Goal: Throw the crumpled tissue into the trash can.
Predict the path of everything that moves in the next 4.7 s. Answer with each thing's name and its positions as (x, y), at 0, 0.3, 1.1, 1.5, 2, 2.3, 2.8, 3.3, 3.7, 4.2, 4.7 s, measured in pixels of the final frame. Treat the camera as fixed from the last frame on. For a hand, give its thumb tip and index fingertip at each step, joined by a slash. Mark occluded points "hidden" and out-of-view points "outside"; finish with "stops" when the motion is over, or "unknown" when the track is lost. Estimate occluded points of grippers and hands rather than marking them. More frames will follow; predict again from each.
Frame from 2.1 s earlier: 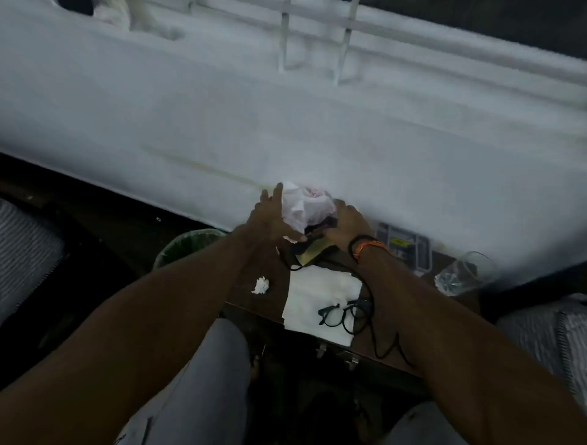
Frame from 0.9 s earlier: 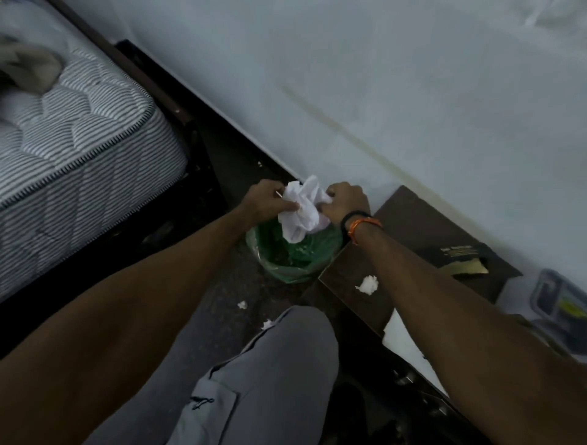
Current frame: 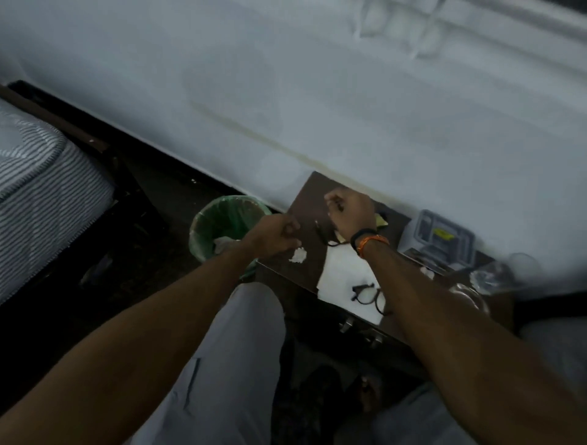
small white tissue scrap: (298, 255) (301, 260) (350, 272) (374, 277) (372, 259) (389, 258) (374, 243) (347, 238) (314, 229) (233, 225) (210, 232)
small white tissue scrap: hidden (483, 342) (483, 342) (483, 342) (489, 348) (501, 320) hidden hidden hidden hidden hidden
small white tissue scrap: (427, 273) (427, 273) (427, 273) (427, 273) (427, 273) (427, 273) (427, 273) (416, 278) (388, 242) (267, 221) (241, 231)
left hand: (297, 244)/(293, 230) (298, 275)/(305, 259) (368, 274)/(393, 262) (373, 281)/(379, 278) (375, 269)/(375, 269) (388, 261)/(387, 263) (377, 245)/(381, 236) (349, 239)/(349, 240) (315, 227)/(314, 227) (232, 223)/(230, 218) (204, 236)/(201, 225)
right hand: (333, 202)/(327, 200) (382, 237)/(375, 236) (491, 327)/(485, 329) (486, 351)/(494, 352) (490, 349)/(487, 350) (505, 328)/(503, 328) (435, 285)/(436, 275) (423, 280)/(429, 279) (391, 248)/(392, 251) (274, 220)/(270, 221) (245, 226)/(248, 226)

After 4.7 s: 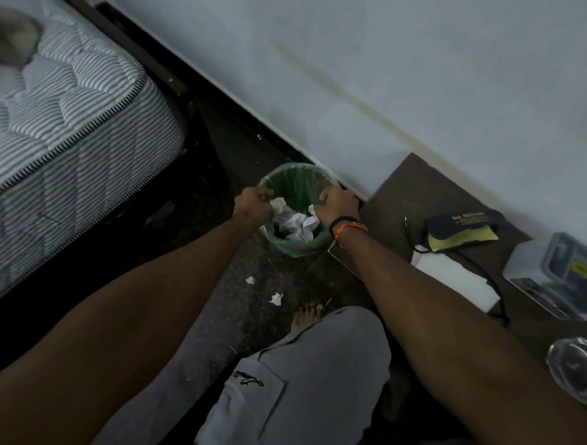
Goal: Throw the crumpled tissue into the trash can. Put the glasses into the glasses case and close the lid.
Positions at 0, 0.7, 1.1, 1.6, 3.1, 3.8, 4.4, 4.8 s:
left hand: (272, 209)/(270, 195) (245, 258)/(248, 257) (251, 286)/(252, 279) (255, 287)/(253, 288) (312, 209)/(315, 204) (515, 306)/(509, 308) (446, 276)/(457, 278) (451, 255)/(452, 244)
right hand: (320, 207)/(322, 207) (258, 269)/(264, 266) (259, 291)/(259, 274) (266, 288)/(271, 287) (345, 201)/(337, 198) (569, 337)/(547, 333) (515, 340)/(504, 317) (490, 328)/(483, 318)

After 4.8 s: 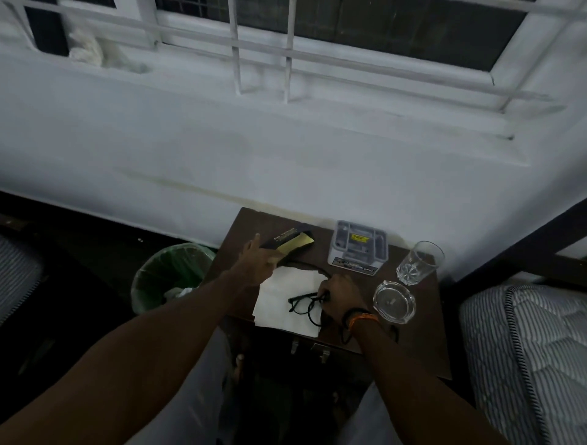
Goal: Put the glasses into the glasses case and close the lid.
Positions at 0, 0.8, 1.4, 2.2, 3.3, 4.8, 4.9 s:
black-framed glasses: (308, 302) (313, 276) (321, 245) (316, 260) (343, 284) hidden hidden
black glasses case with yellow cloth: (288, 244) (287, 241) (287, 234) (311, 248) (342, 263) (301, 286) (298, 289)
left hand: (276, 263)/(280, 256) (277, 261)/(281, 252) (275, 246)/(272, 229) (299, 280)/(287, 220) (324, 294)/(318, 224) (282, 283)/(274, 263) (280, 284)/(276, 269)
right hand: (323, 302)/(320, 297) (324, 281)/(319, 281) (325, 255)/(325, 246) (340, 241)/(328, 245) (401, 246)/(401, 241) (327, 283)/(336, 270) (322, 284)/(332, 271)

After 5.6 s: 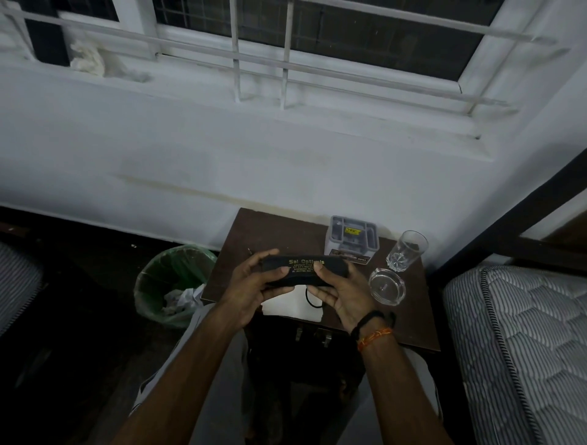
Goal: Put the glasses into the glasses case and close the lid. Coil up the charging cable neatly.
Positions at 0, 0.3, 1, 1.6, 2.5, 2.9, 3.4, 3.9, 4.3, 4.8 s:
black glasses case with yellow cloth: (303, 270) (286, 252) (268, 224) (265, 234) stops
black charging cable: (315, 299) (315, 299) (315, 299) (315, 299) (327, 286) (338, 274) (373, 260) (362, 251) (387, 258) (362, 208)
left hand: (287, 272)/(282, 255) (270, 255)/(263, 251) (250, 233)/(244, 232) (271, 256)/(272, 253) (287, 244)/(287, 244) (324, 228)/(324, 229) (372, 196)/(389, 181) (360, 192)/(357, 154) (350, 213)/(372, 200) (356, 188)/(375, 187)
right hand: (317, 265)/(323, 258) (308, 254)/(310, 257) (292, 235)/(299, 233) (327, 243)/(320, 244) (333, 254)/(329, 243) (348, 233)/(340, 219) (366, 204)/(354, 193) (359, 215)/(355, 228) (377, 190)/(372, 199) (383, 177)/(372, 189)

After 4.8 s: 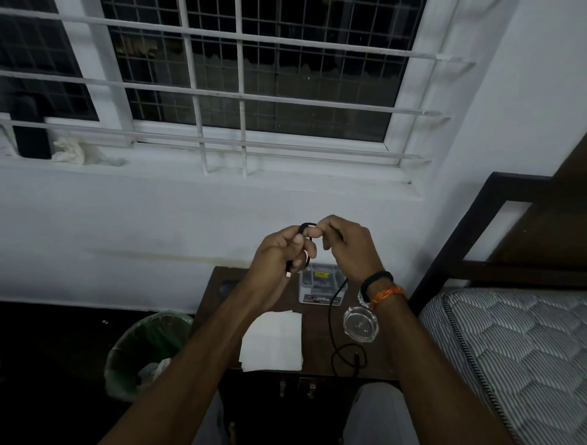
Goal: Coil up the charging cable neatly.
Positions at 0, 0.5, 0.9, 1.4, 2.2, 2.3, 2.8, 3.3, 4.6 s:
black charging cable: (312, 252) (306, 255) (297, 255) (293, 259) (287, 271) (287, 273) (291, 288) (287, 275) (281, 291)
left hand: (303, 237)/(319, 234) (299, 239)/(318, 243) (301, 246)/(307, 244) (291, 262)/(299, 258) (290, 276)/(294, 264) (289, 280)/(293, 266) (288, 279)/(301, 291) (287, 274)/(297, 268) (278, 281)/(285, 286)
right hand: (325, 225)/(318, 235) (325, 232)/(316, 240) (316, 267)/(307, 273) (303, 260)/(304, 270) (301, 302)/(296, 314) (302, 302)/(299, 317) (310, 263)/(306, 274) (300, 312)/(291, 325) (286, 326)/(286, 332)

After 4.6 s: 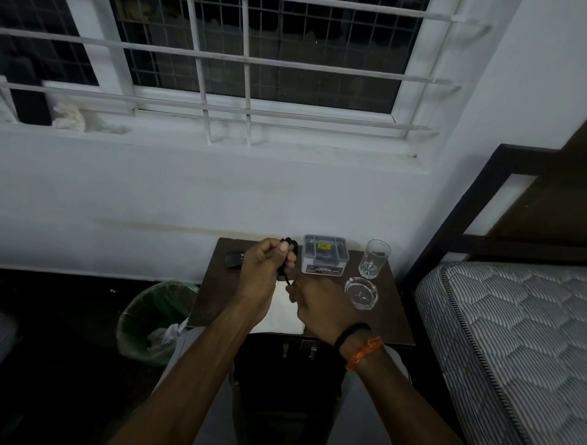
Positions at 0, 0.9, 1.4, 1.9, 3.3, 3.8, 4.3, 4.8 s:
black charging cable: (288, 255) (291, 275) (294, 267) (296, 278) (296, 279) (294, 278) (301, 281) (300, 282)
left hand: (284, 245)/(292, 250) (296, 262)/(307, 271) (304, 265)/(301, 253) (286, 270)/(296, 257) (282, 273)/(288, 255) (284, 271)/(286, 256) (288, 274)/(294, 262) (295, 276)/(296, 263)
right hand: (293, 287)/(292, 294) (301, 258)/(309, 259) (308, 251)/(316, 254) (320, 263)/(312, 267) (315, 280)/(307, 261) (300, 279)/(297, 270) (323, 253)/(325, 250) (319, 266)/(308, 267)

